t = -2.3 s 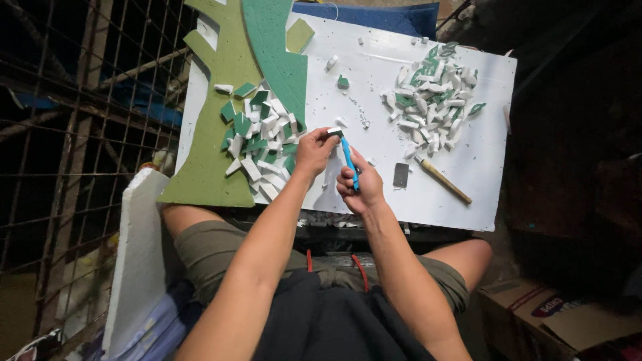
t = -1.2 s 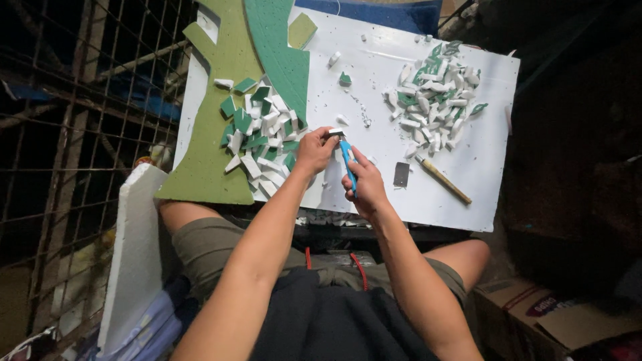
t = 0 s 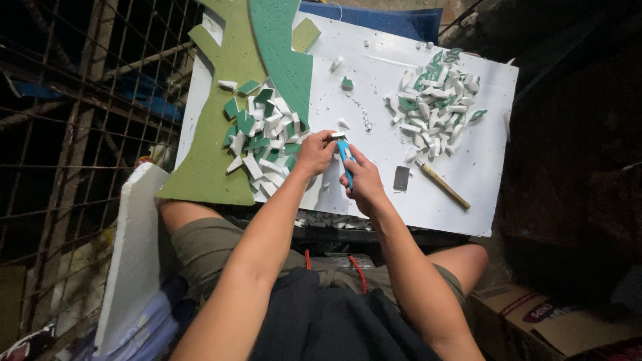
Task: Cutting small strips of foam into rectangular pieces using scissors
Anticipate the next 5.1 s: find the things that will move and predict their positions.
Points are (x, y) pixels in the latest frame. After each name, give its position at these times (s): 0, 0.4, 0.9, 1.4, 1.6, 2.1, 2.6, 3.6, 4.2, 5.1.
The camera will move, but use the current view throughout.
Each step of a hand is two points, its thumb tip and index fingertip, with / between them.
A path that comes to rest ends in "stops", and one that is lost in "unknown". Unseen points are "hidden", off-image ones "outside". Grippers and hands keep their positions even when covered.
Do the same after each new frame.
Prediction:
blue utility knife: (345, 158) (351, 159) (364, 170) (350, 162) (349, 160) (347, 155) (378, 153) (379, 148) (377, 150) (362, 154)
green-topped foam piece: (338, 136) (343, 138) (343, 139) (343, 140) (344, 140) (343, 141) (343, 138) (352, 114) (337, 96) (337, 96)
small white foam offcut: (343, 123) (343, 123) (343, 123) (343, 123) (343, 123) (343, 123) (343, 123) (339, 112) (340, 146) (341, 193)
left hand: (337, 144)/(341, 136) (338, 143)/(337, 133) (339, 139)/(336, 134) (338, 140)/(336, 133) (339, 141)/(337, 134) (341, 145)/(337, 136) (341, 142)/(340, 132) (349, 113)/(348, 111) (349, 129)/(349, 118) (296, 171)/(284, 161)
right hand: (348, 159)/(352, 144) (356, 161)/(358, 147) (368, 171)/(370, 156) (350, 181)/(351, 152) (350, 182)/(350, 153) (349, 178)/(348, 151) (368, 163)/(371, 161) (363, 161)/(367, 157) (361, 161)/(365, 159) (348, 173)/(352, 166)

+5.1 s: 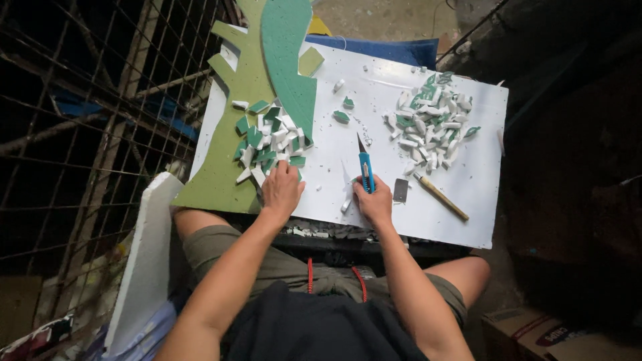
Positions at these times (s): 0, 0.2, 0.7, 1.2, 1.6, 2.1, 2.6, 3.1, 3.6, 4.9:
blue utility knife: (366, 168) (355, 182) (340, 167) (376, 167) (384, 168) (368, 170) (367, 171) (359, 171) (358, 173) (357, 167)
green-topped foam piece: hidden hidden (304, 175) (336, 156) (338, 148) (351, 150) (348, 156) stops
small white foam offcut: (345, 206) (343, 210) (316, 241) stops
left hand: (303, 183)/(292, 174) (297, 180)/(292, 174) (307, 184)/(303, 166) (339, 166)/(332, 151) (338, 154)/(335, 144) (351, 153)/(348, 146) stops
right hand: (352, 186)/(356, 180) (340, 202)/(346, 196) (327, 191)/(330, 185) (357, 185)/(362, 180) (368, 176)/(374, 174) (363, 187)/(373, 165) (361, 187)/(369, 165) (358, 190)/(362, 164) stops

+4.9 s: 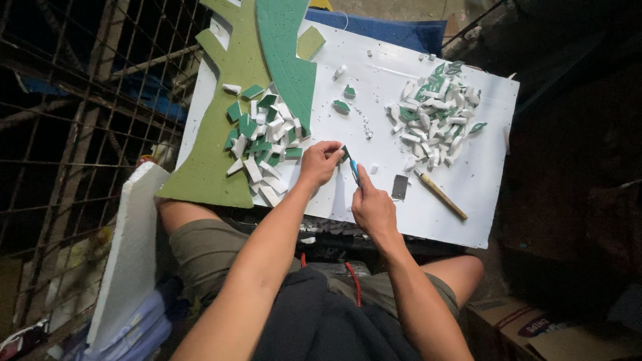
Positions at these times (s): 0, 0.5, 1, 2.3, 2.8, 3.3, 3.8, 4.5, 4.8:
blue utility knife: (354, 169) (354, 170) (353, 172) (358, 183) (353, 180) (350, 177) (358, 193) (368, 149) (376, 170)
right hand: (358, 192)/(356, 166) (358, 190)/(357, 165) (356, 192)/(355, 167) (356, 198)/(361, 178) (353, 187)/(356, 172) (351, 186)/(353, 170) (358, 198)/(360, 189) (351, 160)/(362, 156) (356, 185)/(367, 179)

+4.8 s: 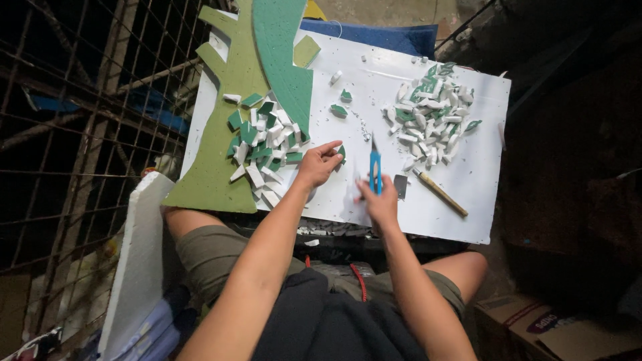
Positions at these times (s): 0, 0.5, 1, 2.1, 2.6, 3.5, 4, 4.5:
blue utility knife: (375, 167) (377, 168) (366, 137) (353, 185) (352, 182) stops
left hand: (341, 158)/(340, 142) (342, 158)/(341, 145) (345, 161)/(343, 159) (344, 152)/(338, 145) (344, 153)/(339, 146) stops
right hand: (356, 183)/(368, 177) (362, 179)/(372, 174) (354, 153)/(364, 145) (360, 181)/(347, 178) stops

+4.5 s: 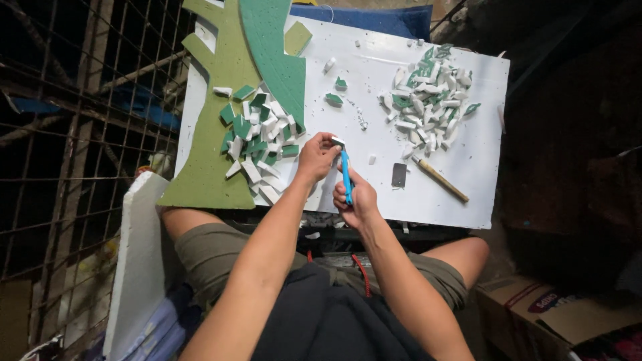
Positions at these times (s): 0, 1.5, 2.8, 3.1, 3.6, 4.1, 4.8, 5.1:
blue utility knife: (345, 171) (343, 168) (348, 163) (347, 160) (346, 155) (359, 124) (371, 155) (369, 182)
right hand: (352, 167)/(339, 166) (348, 164)/(340, 163) (347, 180)/(351, 159) (347, 177)/(351, 158) (348, 171)/(352, 156) (350, 140)/(357, 138) (352, 177)/(367, 170) (368, 197)/(372, 185)

